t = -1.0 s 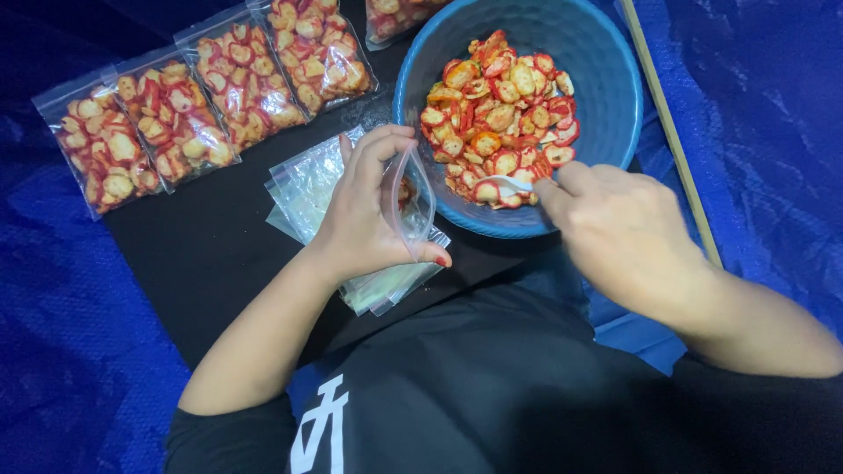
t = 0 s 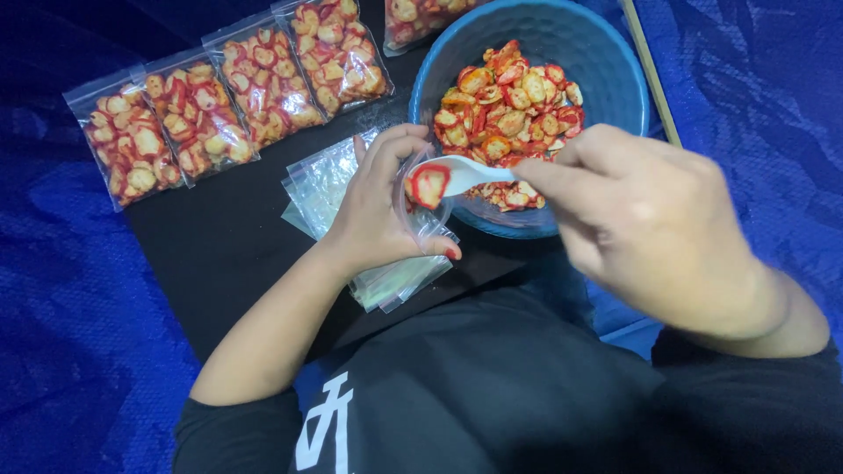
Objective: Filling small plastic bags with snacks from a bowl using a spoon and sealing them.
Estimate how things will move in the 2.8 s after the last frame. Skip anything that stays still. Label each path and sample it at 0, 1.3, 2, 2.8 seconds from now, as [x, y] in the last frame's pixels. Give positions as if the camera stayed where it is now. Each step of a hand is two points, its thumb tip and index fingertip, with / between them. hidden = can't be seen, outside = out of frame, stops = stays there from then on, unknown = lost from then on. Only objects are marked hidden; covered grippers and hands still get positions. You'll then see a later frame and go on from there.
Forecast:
white plastic spoon: [466, 174] [487, 164] [455, 138] [525, 143]
small clear zip bag: [424, 201] [393, 173] [397, 183] [390, 180]
small bunch of red-edged snack slices: hidden [456, 164] [401, 148] [391, 188]
left hand: [451, 255]/[429, 151] [437, 242]/[402, 120] [431, 233]/[404, 130] [428, 234]/[404, 132]
right hand: [559, 184]/[524, 169] [538, 166]/[520, 164] [536, 143]/[508, 139] [593, 172]/[568, 148]

